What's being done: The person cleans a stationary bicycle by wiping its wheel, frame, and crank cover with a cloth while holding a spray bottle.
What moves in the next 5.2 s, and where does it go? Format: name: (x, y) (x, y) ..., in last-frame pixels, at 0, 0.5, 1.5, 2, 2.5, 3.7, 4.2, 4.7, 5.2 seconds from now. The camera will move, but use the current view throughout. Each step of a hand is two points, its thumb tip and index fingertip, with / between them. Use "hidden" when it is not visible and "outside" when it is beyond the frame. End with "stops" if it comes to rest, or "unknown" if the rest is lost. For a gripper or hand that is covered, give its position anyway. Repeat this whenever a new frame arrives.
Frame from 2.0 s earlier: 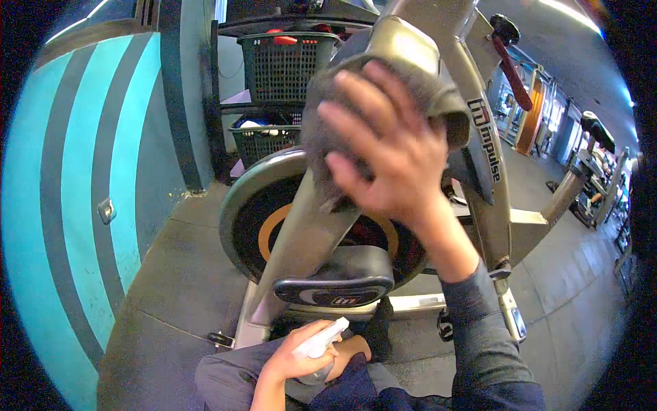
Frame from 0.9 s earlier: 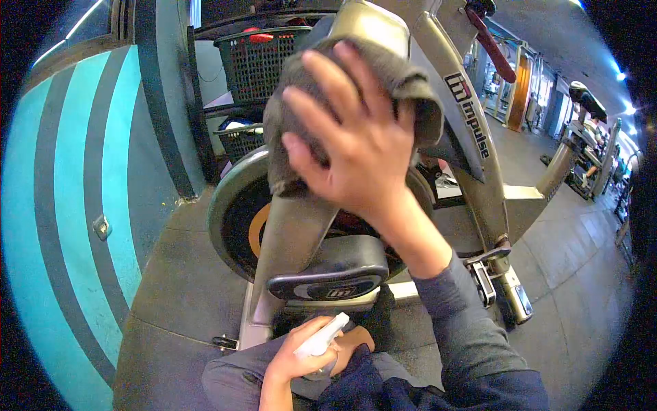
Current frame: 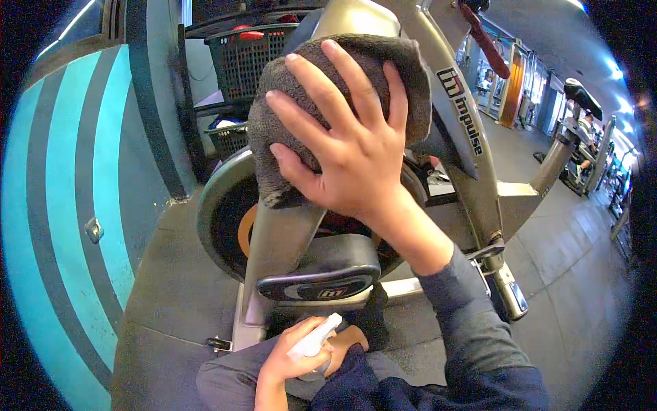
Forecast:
gray cleaning cloth: (335, 107) (277, 235) (328, 107) (273, 225) (309, 79) (329, 95) (328, 62) (282, 234) (305, 89)
right hand: (280, 150)/(280, 108) (261, 276)/(245, 258) (260, 147)/(274, 126) (253, 273)/(245, 251) (290, 56)/(304, 31) (273, 112)/(279, 75) (306, 17)/(319, 7) (261, 273)/(248, 253) (295, 41)/(300, 18)

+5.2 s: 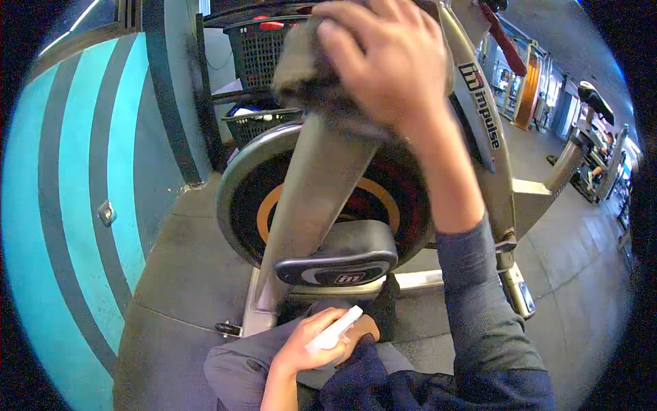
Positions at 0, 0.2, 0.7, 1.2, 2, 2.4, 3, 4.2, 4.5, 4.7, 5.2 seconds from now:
gray cleaning cloth: (339, 72) (370, 35) (340, 148) (368, 79) (314, 213) (347, 125) (293, 219) (324, 228) (338, 264) (335, 271) (313, 292)
spray bottle with white nozzle: (332, 335) (333, 333) (340, 336) (336, 336) (338, 338) (339, 338) (334, 338) (335, 335) (325, 343) (323, 352) (329, 352)
left hand: (347, 340)/(351, 315) (346, 339)/(348, 314) (354, 343)/(356, 315) (351, 344)/(353, 316) (351, 346)/(355, 320) (351, 346)/(354, 319) (347, 347)/(350, 318) (346, 345)/(350, 315) (338, 352)/(342, 326) (334, 359)/(341, 334) (334, 360)/(339, 330)
right hand: (333, 26)/(335, 6) outside (311, 182)/(296, 138) (357, 83)/(370, 25) (298, 255)/(270, 231) (293, 164)/(293, 145) (263, 255)/(265, 241) (291, 263)/(289, 244) (330, 287)/(312, 274) (330, 289)/(315, 280) (333, 297)/(323, 286)

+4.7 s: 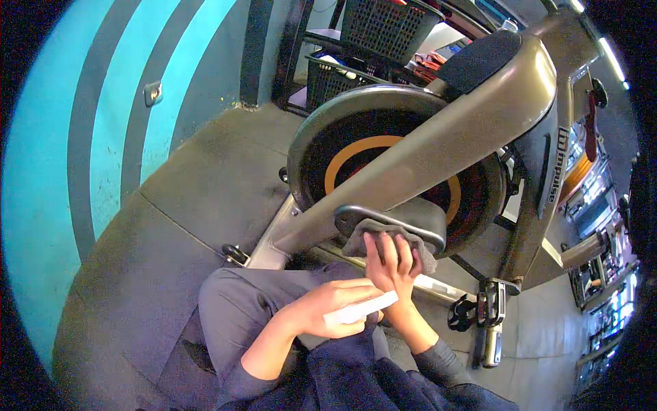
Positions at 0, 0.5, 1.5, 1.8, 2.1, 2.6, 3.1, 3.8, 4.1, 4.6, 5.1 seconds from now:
gray cleaning cloth: (388, 238) (350, 251) (338, 229) (338, 243) (342, 231) (341, 233) (339, 244) (340, 241) (340, 237) (376, 264) (414, 268)
spray bottle with white nozzle: (358, 310) (360, 312) (350, 317) (354, 318) (344, 313) (346, 311) (351, 312) (350, 311) (349, 309) (351, 311) (357, 312)
left hand: (365, 321)/(385, 298) (359, 323)/(382, 293) (355, 330)/(380, 302) (357, 329)/(381, 302) (349, 327)/(370, 299) (350, 324)/(377, 297) (353, 328)/(374, 302) (355, 328)/(376, 301) (351, 324)/(374, 298) (354, 325)/(378, 300) (360, 327)/(387, 299)
right hand: (373, 253)/(367, 239) (366, 263)/(364, 248) (328, 255)/(363, 229) (331, 267)/(366, 240) (333, 259)/(368, 231) (333, 254)/(361, 230) (328, 267)/(358, 243) (333, 263)/(363, 237) (338, 259)/(354, 233) (383, 279)/(387, 258) (418, 280)/(426, 262)

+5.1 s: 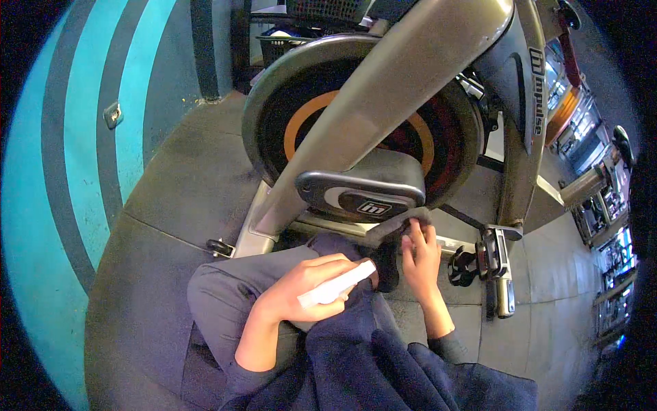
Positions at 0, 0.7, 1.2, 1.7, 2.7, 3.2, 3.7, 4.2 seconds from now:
gray cleaning cloth: (398, 227) (373, 201) (386, 208) (380, 204) (395, 215) (362, 202) (385, 215) (373, 238)
spray bottle with white nozzle: (335, 286) (340, 288) (338, 295) (346, 297) (347, 297) (348, 299) stops
left hand: (341, 301)/(364, 268) (346, 304)/(362, 276) (346, 306)/(362, 281) (351, 309)/(367, 280) (351, 307)/(365, 281) (350, 312)/(367, 280) (349, 314)/(364, 285) (353, 315)/(367, 286)
right hand: (405, 239)/(410, 219) (376, 224)/(371, 195) (391, 217)/(396, 204) (383, 218)/(386, 202) (414, 225)/(410, 205) (372, 221)/(373, 198) (407, 225)/(400, 204) (392, 234)/(400, 217)

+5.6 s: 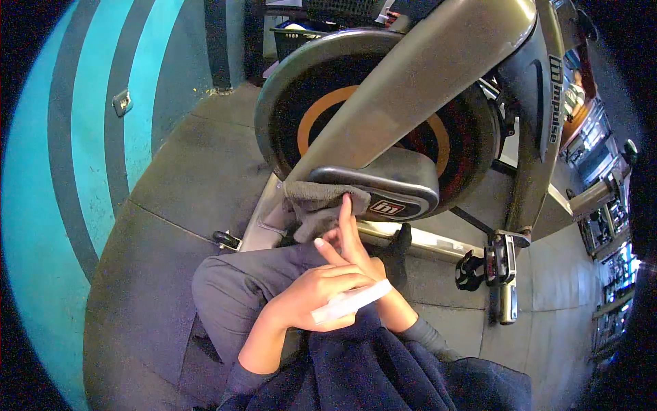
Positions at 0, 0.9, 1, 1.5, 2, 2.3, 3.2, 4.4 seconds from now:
gray cleaning cloth: (320, 203) (316, 209) (317, 200) (315, 207) (319, 211) (316, 208) (316, 198) (309, 219)
right hand: (317, 244)/(341, 196) (308, 240)/(343, 202) (306, 235)/(344, 198) (307, 244)/(341, 203) (311, 244)/(341, 205) (313, 239)/(343, 200) (309, 239)/(340, 192) (313, 248)/(331, 208)

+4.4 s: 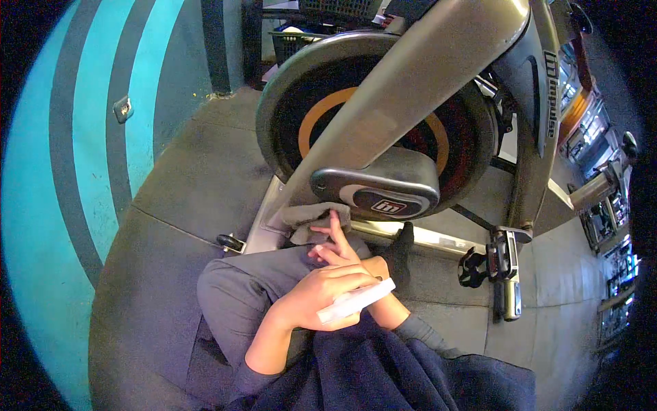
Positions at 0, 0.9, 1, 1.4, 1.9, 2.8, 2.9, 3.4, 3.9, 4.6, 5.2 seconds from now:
gray cleaning cloth: (311, 220) (299, 235) (296, 238) (293, 241) (299, 240) (492, 215) (512, 200) (400, 176) (427, 164) (428, 159) (410, 162)
right hand: (316, 249)/(333, 209) (308, 237)/(310, 222) (300, 239)/(301, 225) (302, 245)/(296, 239) (310, 241)/(307, 233) (534, 205)/(532, 185) (545, 199)/(549, 181) (408, 193)/(405, 161) (386, 179)/(388, 150) (391, 178)/(392, 150) (384, 175)/(394, 145)

